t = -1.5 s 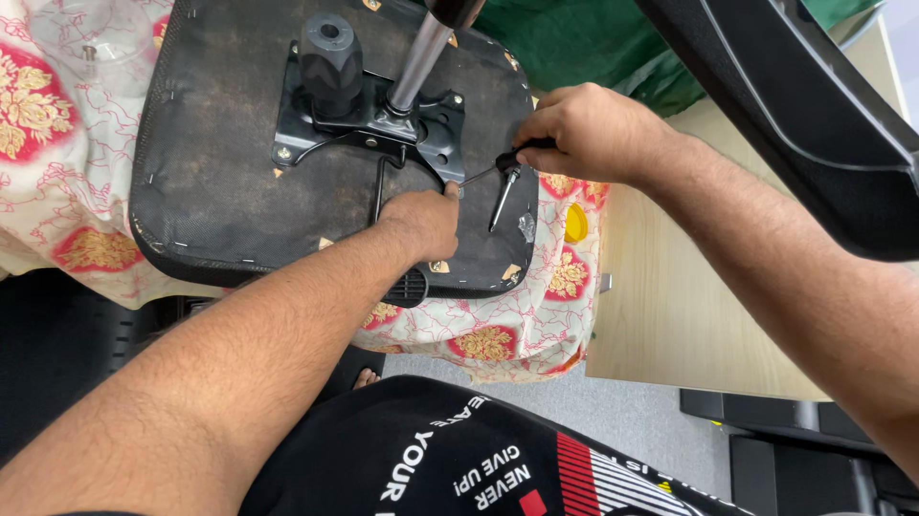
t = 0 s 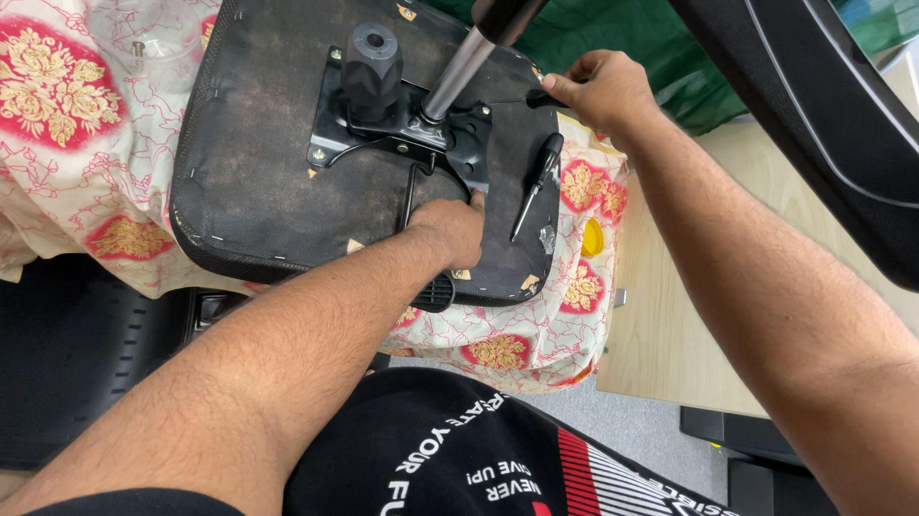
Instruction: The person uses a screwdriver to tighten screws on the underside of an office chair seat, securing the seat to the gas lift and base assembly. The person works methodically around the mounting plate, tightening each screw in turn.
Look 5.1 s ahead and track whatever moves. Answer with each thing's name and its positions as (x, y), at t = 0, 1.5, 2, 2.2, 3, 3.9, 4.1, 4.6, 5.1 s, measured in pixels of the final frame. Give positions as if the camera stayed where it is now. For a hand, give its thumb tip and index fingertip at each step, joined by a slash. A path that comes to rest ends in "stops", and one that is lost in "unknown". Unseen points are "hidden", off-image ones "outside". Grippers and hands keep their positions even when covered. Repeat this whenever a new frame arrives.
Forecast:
long black-handled screwdriver: (537, 99) (541, 93) (535, 87) (534, 83) (535, 77) (530, 72) (522, 77) (529, 71) (522, 84)
left hand: (462, 248)/(475, 191) (459, 251)/(475, 194) (457, 251)/(474, 195) (455, 250)/(474, 195) (453, 251)/(472, 195) (460, 252)/(474, 195) (462, 253)/(474, 194) (461, 251)/(475, 193) (476, 204)/(488, 173)
right hand: (547, 87)/(570, 88) (557, 82)/(574, 80) (558, 90)/(559, 61) (558, 82)/(558, 56) (559, 77)/(557, 48) (530, 51)/(539, 38) (524, 68)/(535, 54) (544, 59)/(547, 49) (531, 70)/(540, 62)

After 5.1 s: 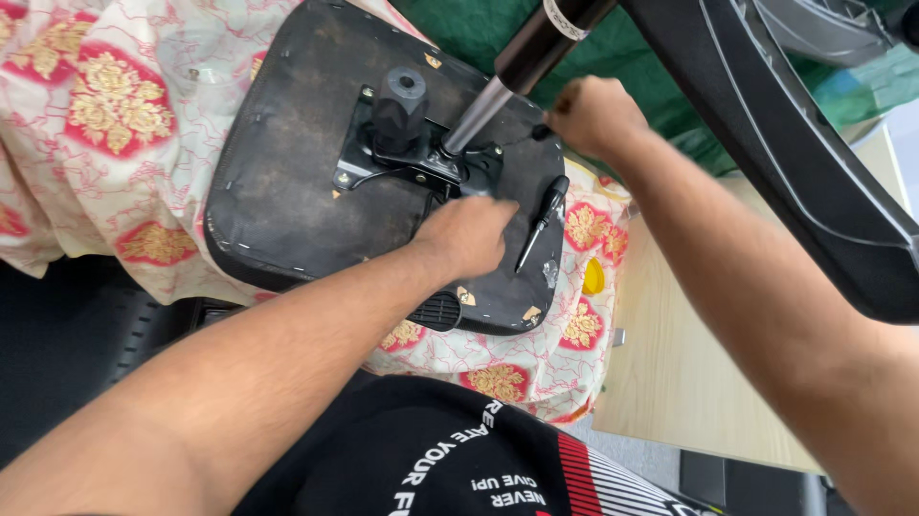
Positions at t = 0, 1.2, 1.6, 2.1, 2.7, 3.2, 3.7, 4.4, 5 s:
long black-handled screwdriver: (541, 130) (381, 252) (383, 232) (340, 44) (407, 58) (408, 63) (411, 61) (421, 70) (425, 65)
left hand: (494, 236)/(506, 209) (214, 220)/(192, 211) (235, 218)/(205, 191) (320, 154)/(331, 128) (370, 163)/(383, 119) (387, 160)/(383, 113) (386, 158)/(385, 113) (386, 163)/(385, 117) (385, 169)/(386, 126)
right hand: (550, 119)/(558, 112) (400, 243)/(407, 211) (414, 218)/(414, 188) (393, 52)/(393, 20) (431, 38)/(457, 36) (432, 44)/(456, 43) (432, 47)/(456, 39) (438, 51)/(453, 51) (469, 86)/(483, 72)

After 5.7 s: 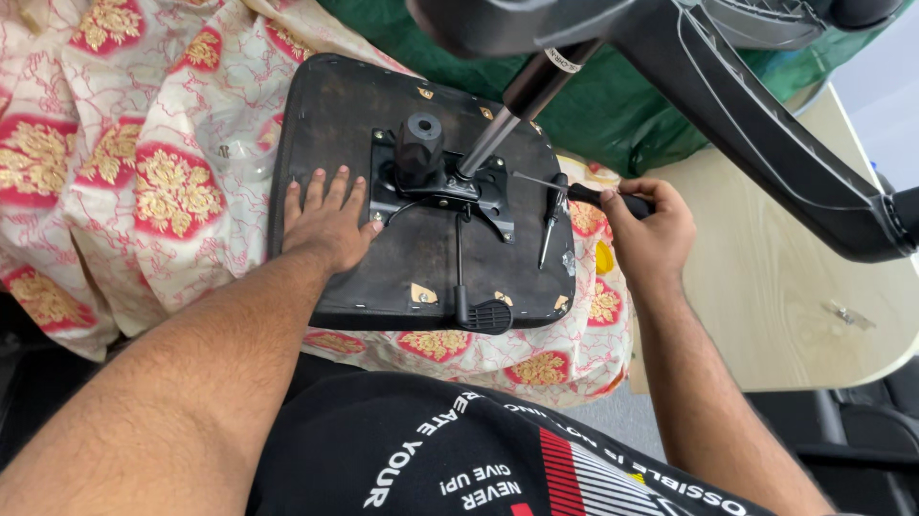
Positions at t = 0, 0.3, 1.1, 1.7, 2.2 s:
long black-handled screwdriver: (579, 192) (569, 193) (522, 238) (529, 241) (529, 241)
left hand: (379, 222)/(360, 178) (367, 223)/(347, 184) (361, 231)/(339, 191) (431, 242)/(414, 286) (499, 214)/(470, 261)
right hand: (608, 191)/(623, 192) (582, 188)/(598, 181) (510, 260)/(526, 230) (533, 221)/(526, 265) (592, 241)/(583, 260)

